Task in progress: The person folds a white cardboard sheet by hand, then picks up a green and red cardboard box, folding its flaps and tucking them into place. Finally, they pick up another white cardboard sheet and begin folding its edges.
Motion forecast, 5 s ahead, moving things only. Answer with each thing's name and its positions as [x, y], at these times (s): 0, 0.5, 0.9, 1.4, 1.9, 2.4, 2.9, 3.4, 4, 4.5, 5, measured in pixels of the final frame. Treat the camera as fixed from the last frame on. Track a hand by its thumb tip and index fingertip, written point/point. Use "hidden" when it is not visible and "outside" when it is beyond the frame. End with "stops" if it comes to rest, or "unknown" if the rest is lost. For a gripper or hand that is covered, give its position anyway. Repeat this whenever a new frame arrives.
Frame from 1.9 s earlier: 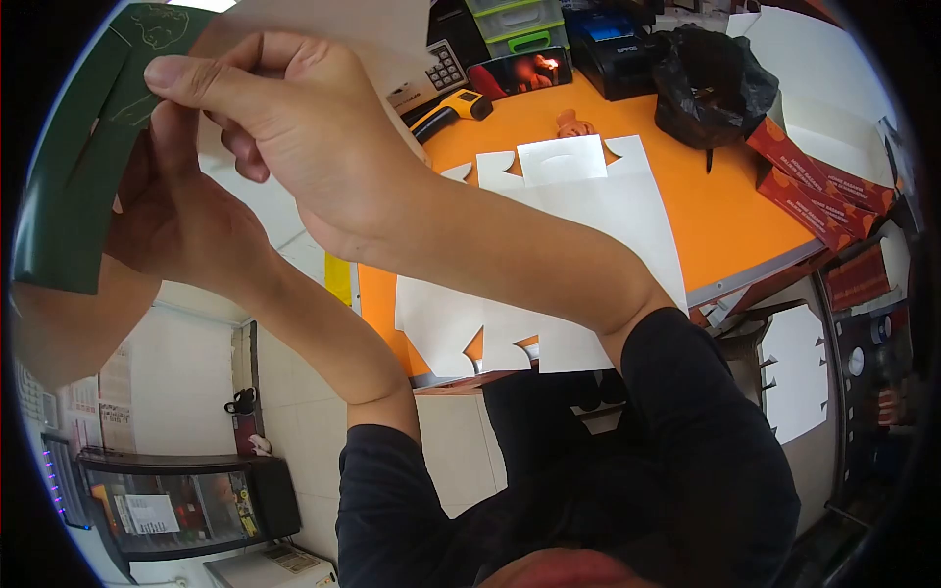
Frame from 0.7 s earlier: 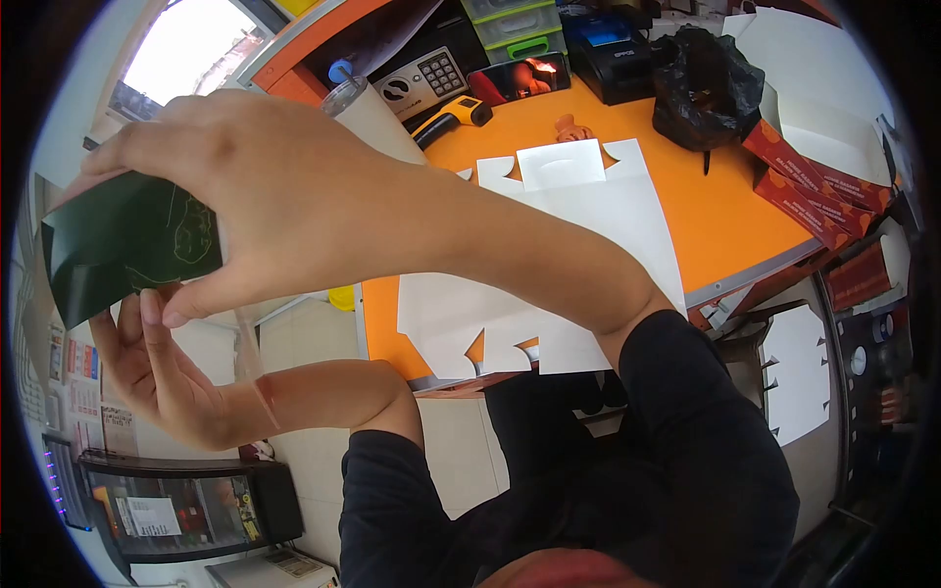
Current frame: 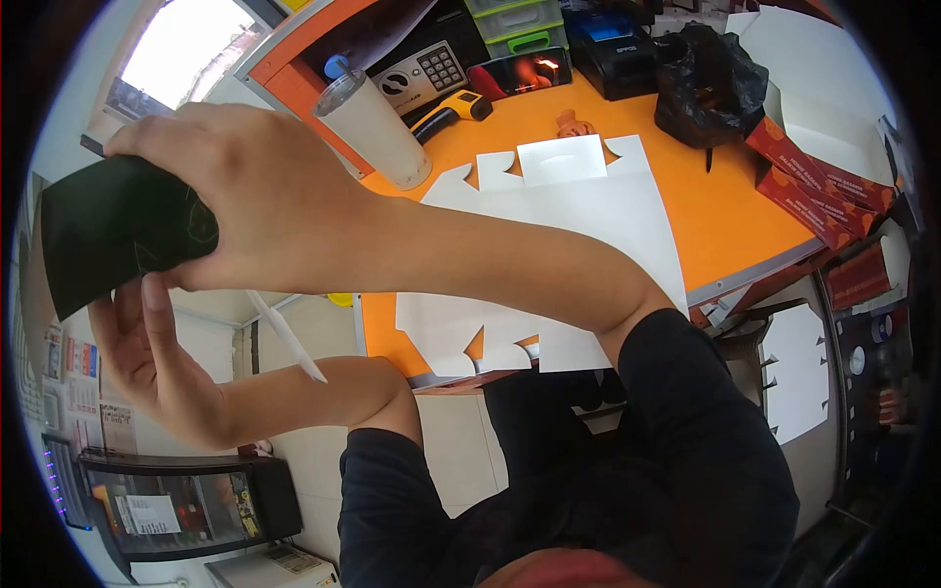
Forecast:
green and red cardboard box: [129, 228] [232, 113] [209, 116] [154, 113] [152, 218] [171, 286] [107, 227] [91, 157] [91, 150] [86, 159] [79, 165]
left hand: [140, 291]/[106, 255] [244, 390]/[237, 303] [205, 265]/[198, 190] [101, 282]/[85, 238] [105, 383]/[104, 367] [116, 411]/[115, 390] [101, 478]/[64, 410] [71, 278]/[83, 213] [80, 239]/[89, 212] [80, 243]/[80, 225] [89, 255]/[85, 247]
right hand: [169, 271]/[134, 159] outside [221, 56]/outside [195, 101]/[291, 8] [256, 173]/[153, 132] [273, 278]/[258, 270] [180, 263]/[179, 260] [165, 235]/[152, 218] [158, 213]/[156, 197] [143, 193]/[153, 190] [159, 230]/[152, 214]

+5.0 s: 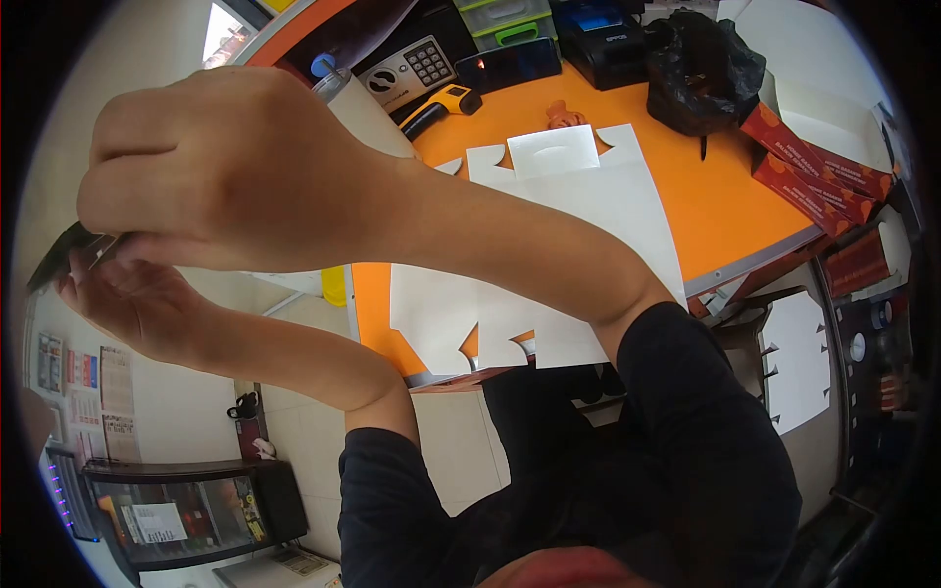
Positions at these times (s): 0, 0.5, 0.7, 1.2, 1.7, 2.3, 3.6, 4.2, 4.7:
green and red cardboard box: [62, 184] [65, 164] [61, 165] [63, 165] [71, 167] [79, 158] [72, 169] [126, 177] [144, 166]
left hand: [78, 271]/[74, 263] [78, 257]/[77, 239] [83, 247]/[82, 228] [67, 254]/[75, 208] [77, 242]/[77, 201] [95, 236]/[82, 205] [85, 244]/[95, 214] [79, 305]/[71, 284] [74, 310]/[68, 284]
right hand: [139, 245]/[131, 229] [135, 200]/[133, 179] [126, 202]/[123, 184] [138, 190]/[130, 187] [148, 194]/[135, 199] [161, 195]/[159, 181] [152, 271]/[141, 193] [153, 127]/[207, 35] [213, 28]/[256, 3]

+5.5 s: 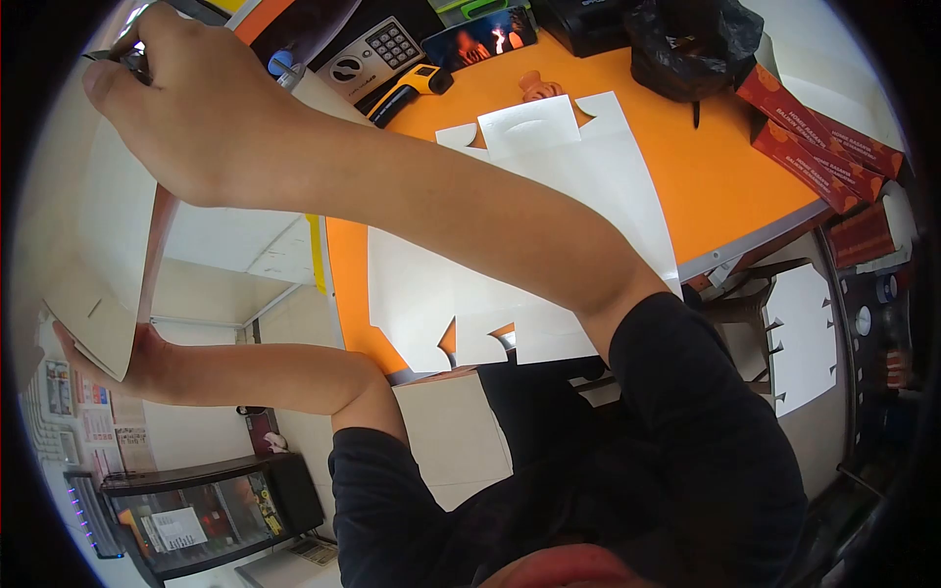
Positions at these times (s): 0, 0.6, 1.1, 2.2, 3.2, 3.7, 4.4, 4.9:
green and red cardboard box: [103, 228] [105, 229] [108, 234] [116, 202] [85, 191] [70, 206] [62, 228] [69, 262]
left hand: [66, 335]/[67, 311] [64, 328]/[67, 304] [65, 334]/[68, 303] [52, 345]/[58, 309] [55, 375]/[40, 301] [51, 384]/[35, 271] [42, 379]/[28, 300] [75, 401]/[52, 361]
right hand: [105, 91]/[143, 81] [117, 90]/[137, 84] [112, 95]/[102, 87] [166, 21]/[155, 73] unknown

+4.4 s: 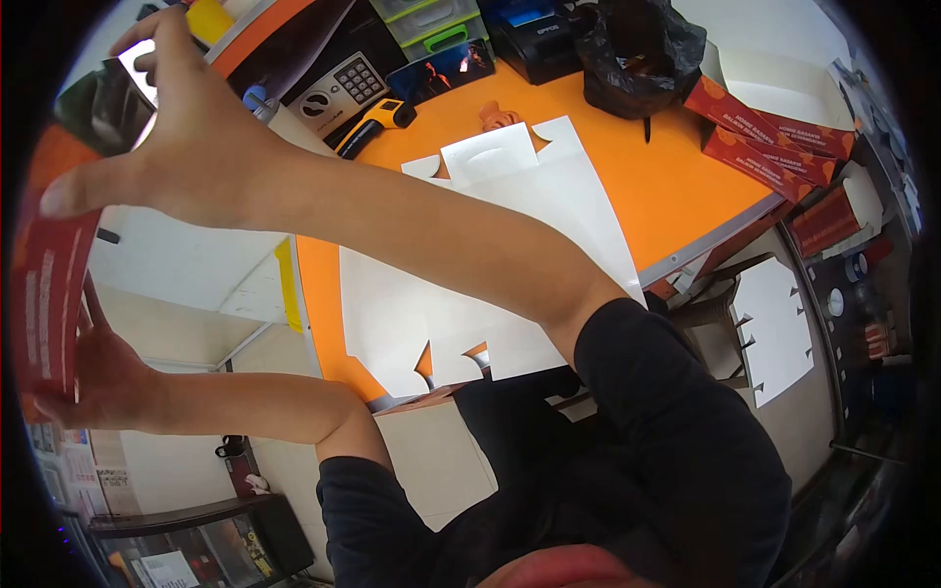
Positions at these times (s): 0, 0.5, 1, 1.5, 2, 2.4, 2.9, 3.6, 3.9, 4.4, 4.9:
green and red cardboard box: [59, 243] [67, 274] hidden outside [747, 13] [750, 21] [752, 27] [756, 29] [752, 26] stops
right hand: [71, 269]/[138, 61] [71, 268]/[56, 192] unknown

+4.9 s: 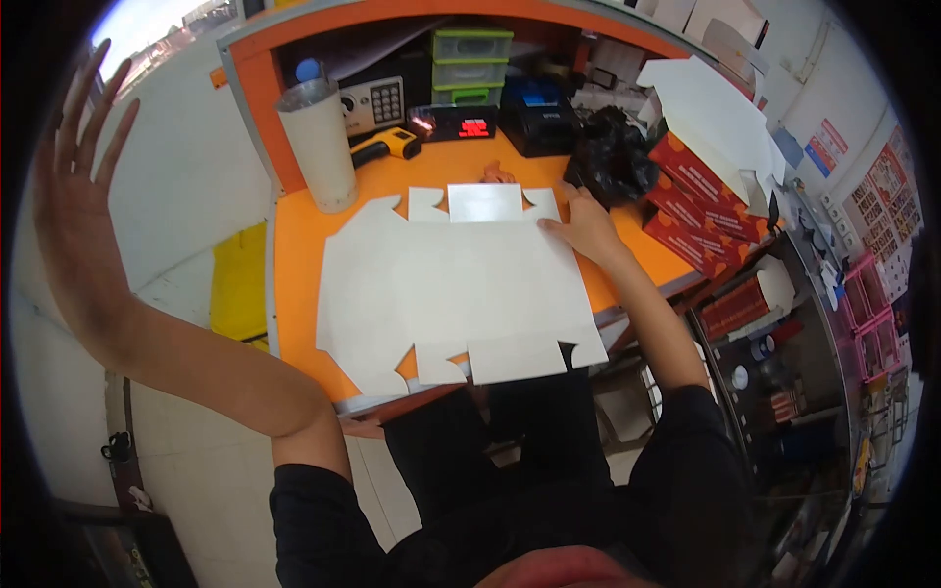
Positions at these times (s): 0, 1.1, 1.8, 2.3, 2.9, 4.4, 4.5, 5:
small crumpled orange bundle: [497, 173] [495, 166] [499, 156] [505, 159] [511, 164] [524, 156] stops
right hand: [548, 220]/[562, 181] [489, 180]/[498, 161] [505, 155]/[508, 142] unknown

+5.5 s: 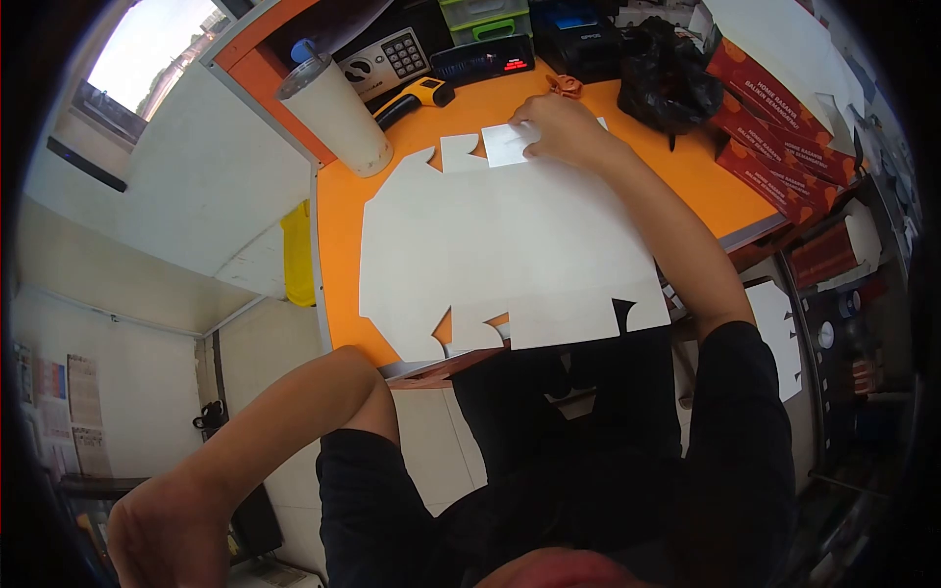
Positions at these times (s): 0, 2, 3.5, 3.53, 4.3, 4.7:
right hand: [536, 151]/[521, 122] [574, 102]/[571, 93] [570, 118]/[574, 106] [570, 117]/[574, 105] [571, 123]/[566, 106] [562, 117]/[552, 101]

